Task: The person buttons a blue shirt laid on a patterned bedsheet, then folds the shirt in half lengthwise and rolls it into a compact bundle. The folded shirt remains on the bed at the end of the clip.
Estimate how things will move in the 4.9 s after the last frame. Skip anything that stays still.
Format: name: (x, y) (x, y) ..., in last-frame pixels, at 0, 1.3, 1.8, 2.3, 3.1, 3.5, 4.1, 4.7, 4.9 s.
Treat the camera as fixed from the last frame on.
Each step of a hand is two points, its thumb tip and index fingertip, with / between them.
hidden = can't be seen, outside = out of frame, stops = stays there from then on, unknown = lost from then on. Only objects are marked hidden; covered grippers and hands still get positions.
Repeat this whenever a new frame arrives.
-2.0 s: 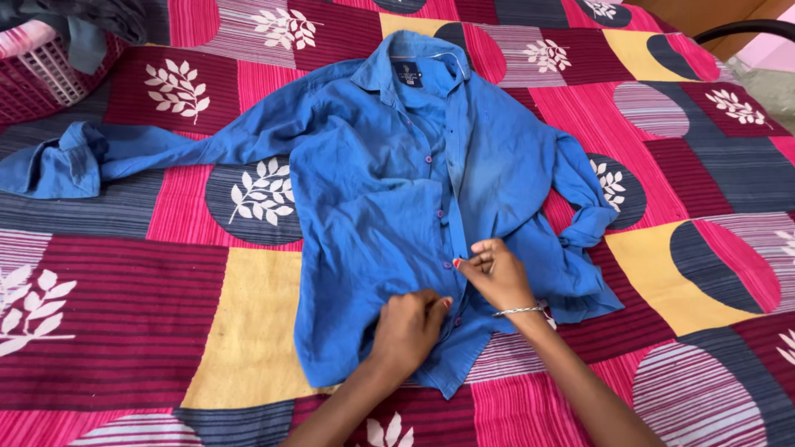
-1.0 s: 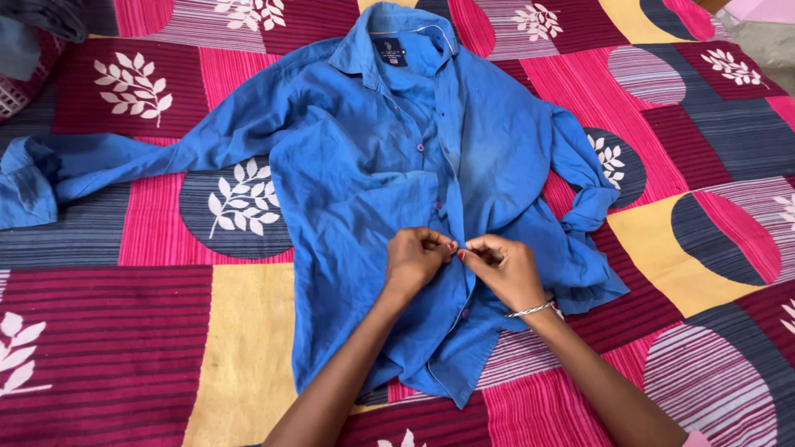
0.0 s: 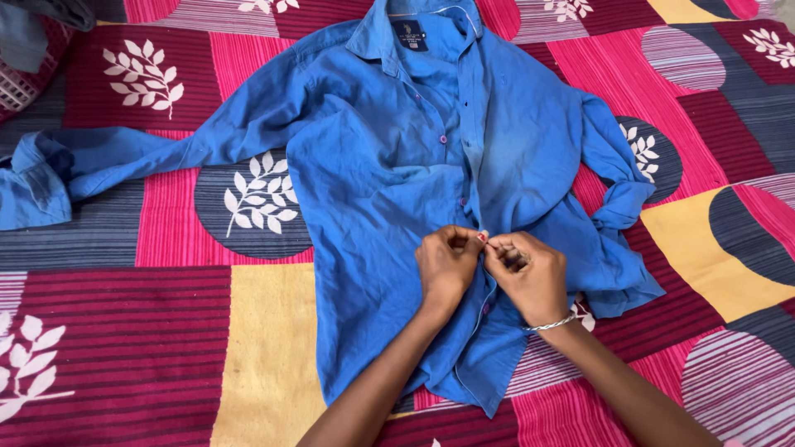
blue button-up shirt: (445, 199) (447, 188) (449, 181) (447, 171) (447, 180) (448, 178) (446, 189) (454, 186) (458, 187)
left hand: (481, 232)/(475, 234) (469, 204)/(457, 198) (473, 189)/(469, 191) (474, 171)/(470, 175) (476, 175)/(474, 177) (483, 178)/(479, 177) (479, 220)/(460, 220) (439, 178)/(438, 174) (449, 182)/(441, 179)
right hand: (490, 251)/(494, 245) (487, 206)/(490, 202) (487, 195)/(489, 191) (491, 185)/(490, 174) (484, 195)/(491, 182) (504, 179)/(495, 183) (470, 168)/(485, 157) (473, 172)/(480, 168) (473, 171)/(477, 173)

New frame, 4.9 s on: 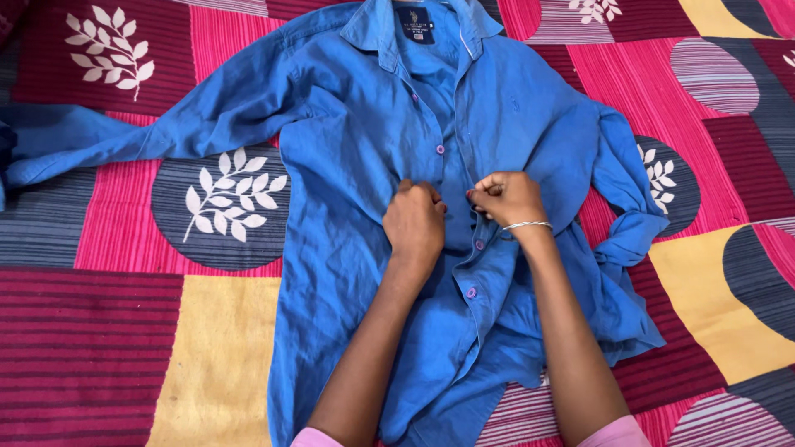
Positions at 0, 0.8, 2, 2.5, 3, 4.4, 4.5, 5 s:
blue button-up shirt: (452, 211) (465, 215) (446, 218) (442, 217) (440, 216) (441, 209) (445, 211) (429, 202)
left hand: (442, 205)/(433, 201) (455, 148)/(453, 147) (430, 152)/(432, 143) (435, 150)/(435, 145) (429, 148)/(429, 149) (438, 152)/(436, 150) (439, 153)/(440, 152) (453, 256)/(434, 246)
right hand: (471, 193)/(475, 195) (471, 160)/(471, 149) (446, 164)/(455, 158) (447, 164)/(452, 153) (446, 163)/(449, 156) (455, 151)/(453, 146) (466, 152)/(458, 149) (433, 183)/(450, 168)

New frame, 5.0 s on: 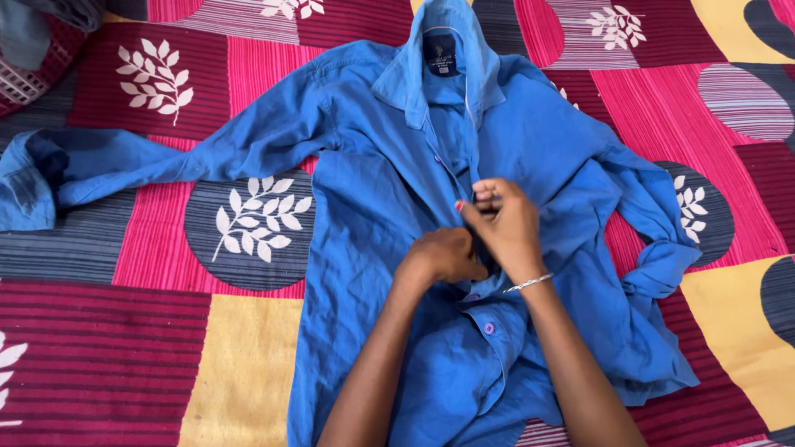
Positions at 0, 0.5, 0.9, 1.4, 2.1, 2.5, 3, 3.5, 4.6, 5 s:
blue button-up shirt: (457, 223) (471, 242) (468, 245) (471, 249) (485, 243) (484, 246) (478, 247) (469, 253) (473, 269) (474, 274)
left hand: (481, 277)/(462, 267) (455, 199)/(453, 195) (444, 203)/(449, 197) (461, 216)/(456, 214) (461, 191)/(465, 190) (461, 190)/(463, 190) (456, 185)/(458, 185) (467, 176)/(464, 178) (445, 207)/(443, 207) (480, 230)/(471, 235)
right hand: (461, 205)/(479, 191) (475, 202)/(477, 206) (477, 216)/(481, 209) (470, 223)/(475, 210) (499, 201)/(497, 198) (485, 200)/(484, 192) (486, 195)/(477, 189) (468, 189)/(479, 180) (461, 216)/(475, 224) (484, 217)/(482, 224)

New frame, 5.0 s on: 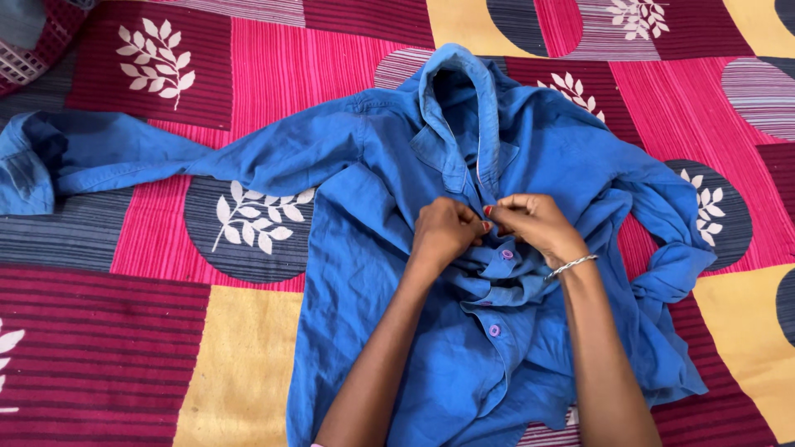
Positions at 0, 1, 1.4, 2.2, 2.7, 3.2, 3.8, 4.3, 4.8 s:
left hand: (488, 223)/(479, 228) (484, 196)/(474, 204) (477, 190)/(477, 193) (473, 189)/(472, 195) (462, 180)/(459, 183) (491, 214)/(483, 225) (435, 176)/(431, 166) (454, 167)/(449, 175) (474, 158)/(480, 154)
right hand: (492, 209)/(489, 216) (507, 202)/(502, 192) (499, 199)/(505, 183) (493, 194)/(499, 174) (477, 189)/(488, 163) (511, 183)/(505, 196) (494, 179)/(507, 168) (498, 177)/(499, 170) (497, 166)/(500, 157)

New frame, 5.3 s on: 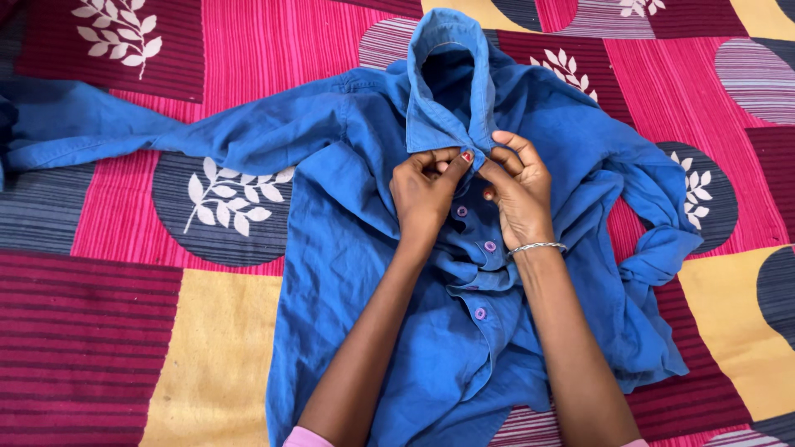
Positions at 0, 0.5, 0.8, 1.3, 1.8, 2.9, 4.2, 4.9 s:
blue button-up shirt: (465, 251) (465, 254) (460, 266) (453, 262) (459, 274) (454, 317) (454, 280) (473, 306)
left hand: (466, 157)/(457, 153) (398, 143)/(418, 149) (407, 157)/(419, 150) (344, 105)/(345, 73) (341, 132)/(326, 130) (295, 70)/(286, 56) (304, 134)/(293, 101) (473, 286)/(477, 237)
right hand: (480, 160)/(494, 136) (525, 160)/(526, 143) (481, 179)/(481, 158) (498, 124)/(508, 84) (553, 185)/(570, 179) (659, 184)/(708, 142) (676, 150)/(690, 147) (505, 275)/(487, 257)

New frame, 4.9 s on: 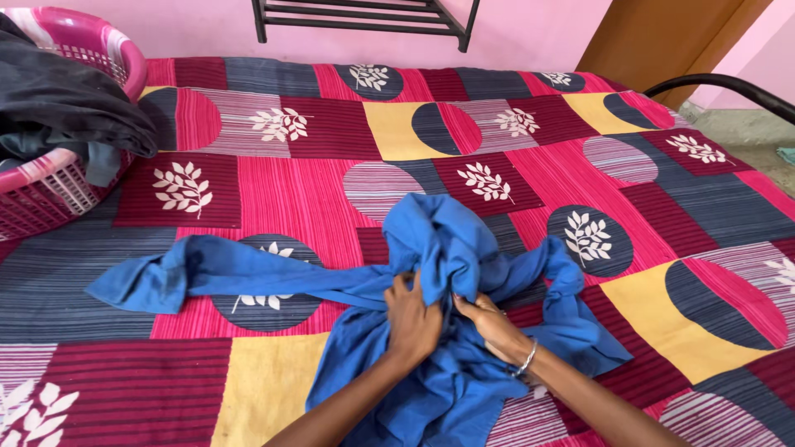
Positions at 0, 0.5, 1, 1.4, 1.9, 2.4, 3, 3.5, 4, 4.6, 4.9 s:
blue button-up shirt: (441, 323) (644, 158) (483, 266) (419, 281) (392, 300) (395, 293) (373, 301) (337, 282) (301, 276) (300, 266) (276, 277)
left hand: (433, 301)/(426, 266) (566, 118)/(569, 89) (366, 169)/(382, 176) (297, 195)/(304, 196) (268, 205)/(277, 204) (206, 246)/(204, 249) (226, 316)/(167, 327) (138, 278)/(114, 279) (101, 279)/(91, 292) (107, 279)/(95, 299) (102, 285)/(96, 297)
right hand: (458, 296)/(445, 290) (594, 194)/(594, 208) (475, 363)/(481, 360) (338, 434)/(357, 417) outside/(266, 444) (241, 278)/(239, 283) (246, 240)/(236, 241) (221, 165)/(206, 158) (184, 164)/(184, 165) (154, 371)/(168, 347) outside/(161, 423)

